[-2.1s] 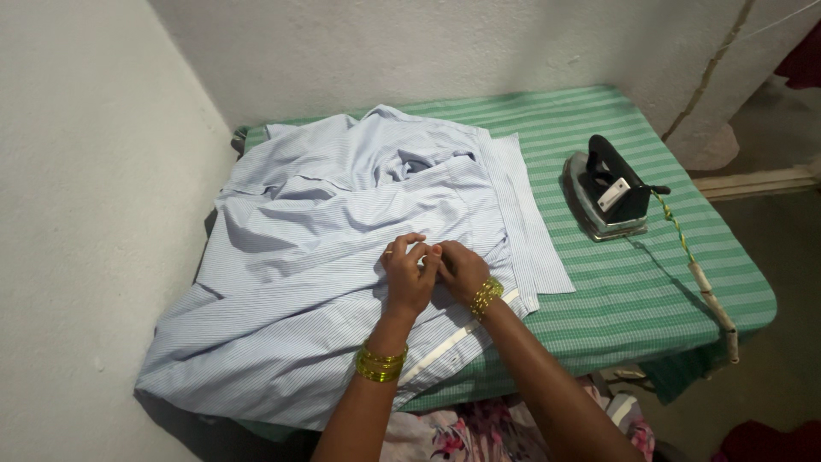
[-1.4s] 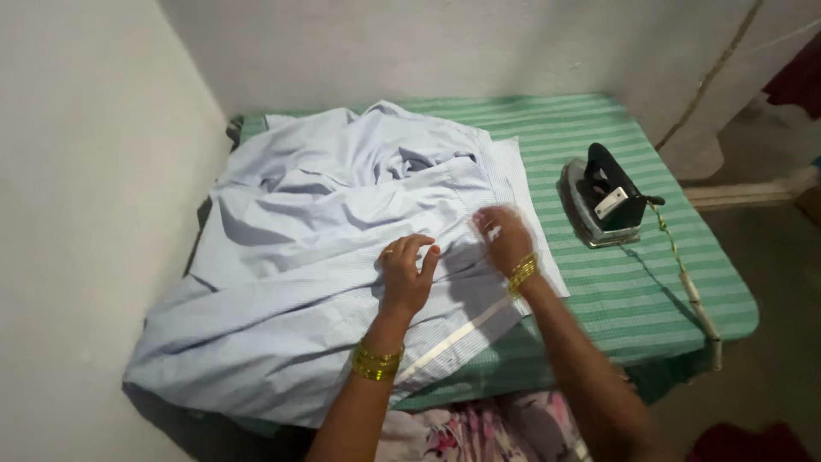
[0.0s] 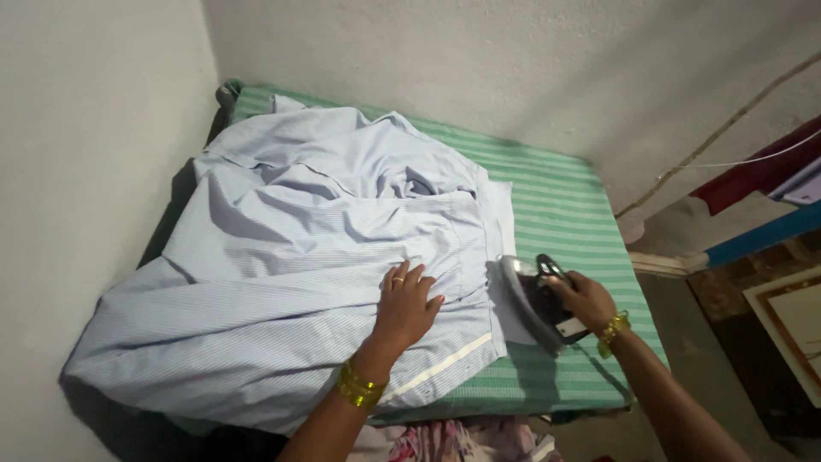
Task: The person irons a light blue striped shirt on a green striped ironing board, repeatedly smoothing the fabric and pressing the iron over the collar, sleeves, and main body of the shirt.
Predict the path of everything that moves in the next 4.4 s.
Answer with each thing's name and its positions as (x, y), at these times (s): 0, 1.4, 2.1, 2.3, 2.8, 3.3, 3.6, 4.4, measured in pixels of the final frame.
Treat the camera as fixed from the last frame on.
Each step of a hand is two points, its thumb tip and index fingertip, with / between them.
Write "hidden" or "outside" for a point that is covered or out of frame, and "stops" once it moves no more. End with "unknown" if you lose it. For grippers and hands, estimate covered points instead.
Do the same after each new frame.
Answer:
black and silver iron: (544, 303) (538, 332) (509, 203) (510, 193) (529, 299) (521, 270) (507, 204) (525, 238)
left hand: (441, 299)/(430, 281) (475, 241)/(474, 212) (459, 236)/(456, 204) stops
right hand: (552, 280)/(556, 293) (536, 300)/(539, 311) (513, 180)/(514, 191) (511, 169)/(515, 184) (527, 289)/(529, 302) (522, 258)/(524, 270) (509, 188)/(511, 200) (526, 221)/(526, 234)

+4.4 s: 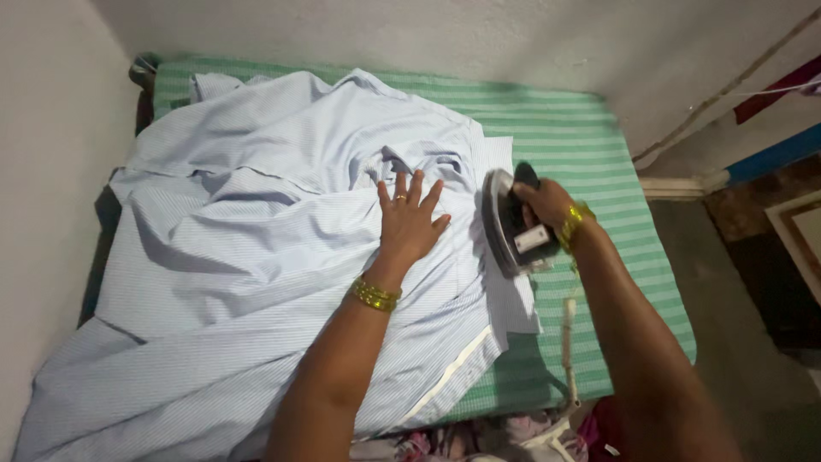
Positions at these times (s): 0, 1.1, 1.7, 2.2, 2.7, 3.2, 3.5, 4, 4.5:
black and silver iron: (520, 221) (500, 175) (511, 205) (535, 314) (515, 226) (502, 156) (510, 198) (530, 312) (512, 219)
right hand: (518, 188)/(519, 202) (498, 140)/(498, 154) (508, 166)/(511, 188) (532, 284)/(539, 297) (509, 193)/(514, 204) (501, 117)/(505, 136) (508, 164)/(512, 183) (524, 284)/(532, 295) (506, 186)/(512, 199)

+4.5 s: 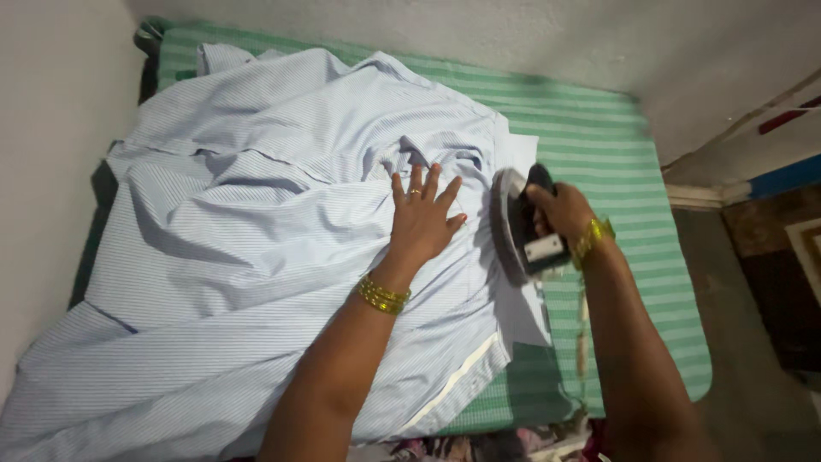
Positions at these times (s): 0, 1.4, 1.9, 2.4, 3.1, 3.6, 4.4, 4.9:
light blue striped shirt: (282, 241) (282, 241) (282, 241) (282, 241) (299, 248) (260, 244) (269, 188) (287, 162)
black and silver iron: (531, 223) (549, 326) (536, 191) (535, 179) (589, 315) (593, 328) stops
left hand: (464, 216)/(458, 176) (469, 216)/(462, 177) (470, 216)/(462, 175) (465, 217)/(459, 178) (534, 289)/(500, 269) (428, 182)/(429, 182) (199, 81)/(226, 73) outside
right hand: (528, 187)/(532, 201) (548, 295)/(552, 305) (539, 156)/(541, 172) (536, 141)/(538, 163) (594, 280)/(600, 290) (599, 296)/(609, 301) (342, 400)/(390, 279) (541, 114)/(526, 108)

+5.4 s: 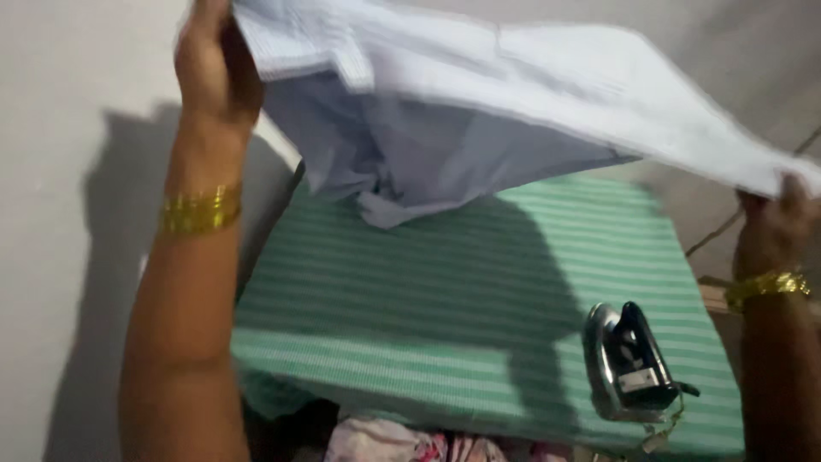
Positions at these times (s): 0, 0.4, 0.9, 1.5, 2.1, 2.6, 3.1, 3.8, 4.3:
light blue striped shirt: (462, 109) (435, 195) (423, 235) (422, 228) (419, 216) (428, 229) (428, 229) (428, 230) (418, 250)
left hand: (227, 19)/(248, 9) (273, 220)/(273, 223) (262, 276)/(238, 235) (385, 148)/(372, 135) (344, 83)/(338, 86) (339, 138)/(311, 113) (292, 288)/(252, 258) (278, 282)/(271, 269) (270, 308)/(260, 277)
right hand: (762, 175)/(752, 170) (625, 260)/(627, 256) (599, 322)/(607, 330) (560, 188)/(563, 188) (566, 137)/(578, 142) (602, 170)/(625, 166) (570, 316)/(554, 293) (606, 334)/(594, 327) (621, 375)/(615, 363)

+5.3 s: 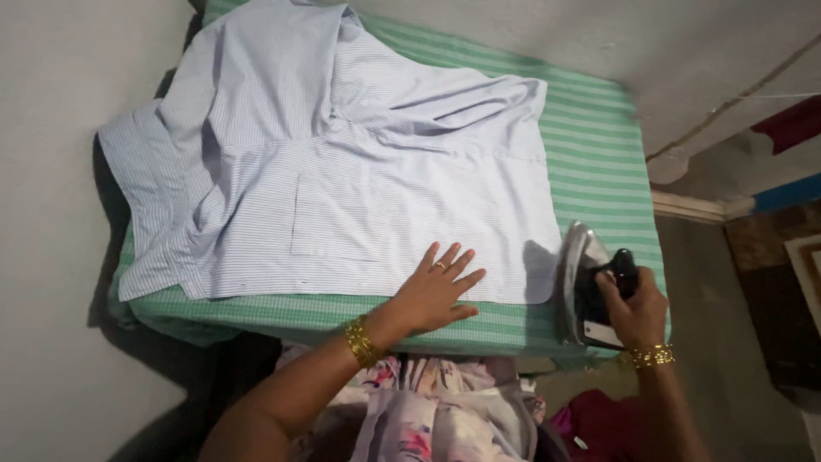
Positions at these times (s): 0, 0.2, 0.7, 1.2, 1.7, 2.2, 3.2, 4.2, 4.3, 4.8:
light blue striped shirt: (346, 167) (346, 167) (346, 167) (346, 167) (346, 167) (346, 167) (346, 167) (346, 167) (346, 167) (334, 148)
black and silver iron: (600, 293) (586, 297) (535, 243) (561, 232) (562, 263) (549, 221) (466, 187) (383, 180) (370, 181) (334, 191)
left hand: (476, 310)/(483, 268) (472, 303)/(477, 262) (472, 307)/(475, 257) (453, 293)/(456, 248) (307, 188)/(295, 146) (315, 225)/(308, 177) (330, 225)/(323, 165) (256, 197)/(220, 138) (222, 205)/(162, 155) (166, 194)/(132, 184)
right hand: (599, 279)/(622, 284) (589, 283)/(612, 282) (528, 203)/(557, 206) (557, 191)/(583, 201) (563, 227)/(584, 236) (545, 175)/(566, 189) (454, 149)/(479, 152) (359, 146)/(389, 137) (345, 151)/(373, 138) (302, 161)/(335, 147)

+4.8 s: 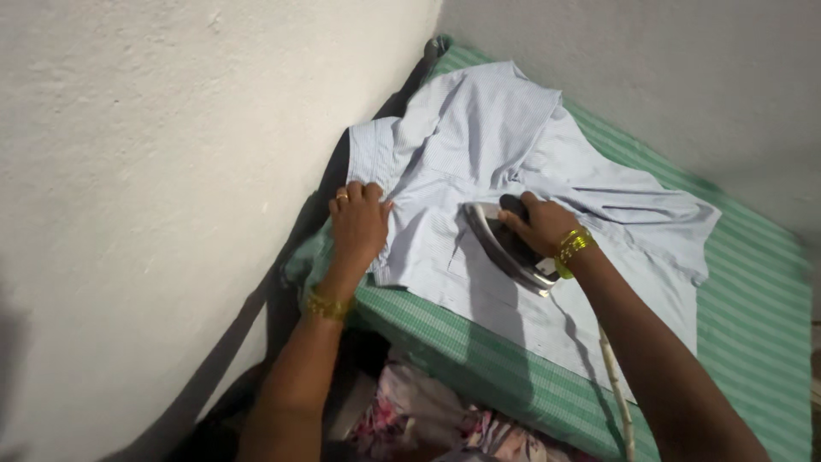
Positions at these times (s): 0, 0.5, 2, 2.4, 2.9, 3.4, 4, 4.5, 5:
light blue striped shirt: (513, 212) (523, 211) (528, 228) (528, 228) (528, 228) (528, 228) (509, 240) (546, 254) (562, 258)
black and silver iron: (514, 245) (507, 252) (461, 264) (559, 311) (717, 413) outside outside outside (782, 451)
left hand: (392, 204)/(376, 189) (364, 180)/(358, 177) (388, 195)/(375, 170) (390, 199)/(376, 170) (386, 206)/(371, 176) (423, 214)/(414, 181) (686, 250)/(716, 249) (733, 270)/(739, 269) (661, 387)/(684, 354)
right hand: (503, 213)/(527, 211) (494, 216)/(518, 217) (434, 238)/(455, 232) (543, 277)/(564, 282) (728, 375)/(754, 395) (804, 439)/outside (677, 449)/(680, 428) outside (791, 439)/outside

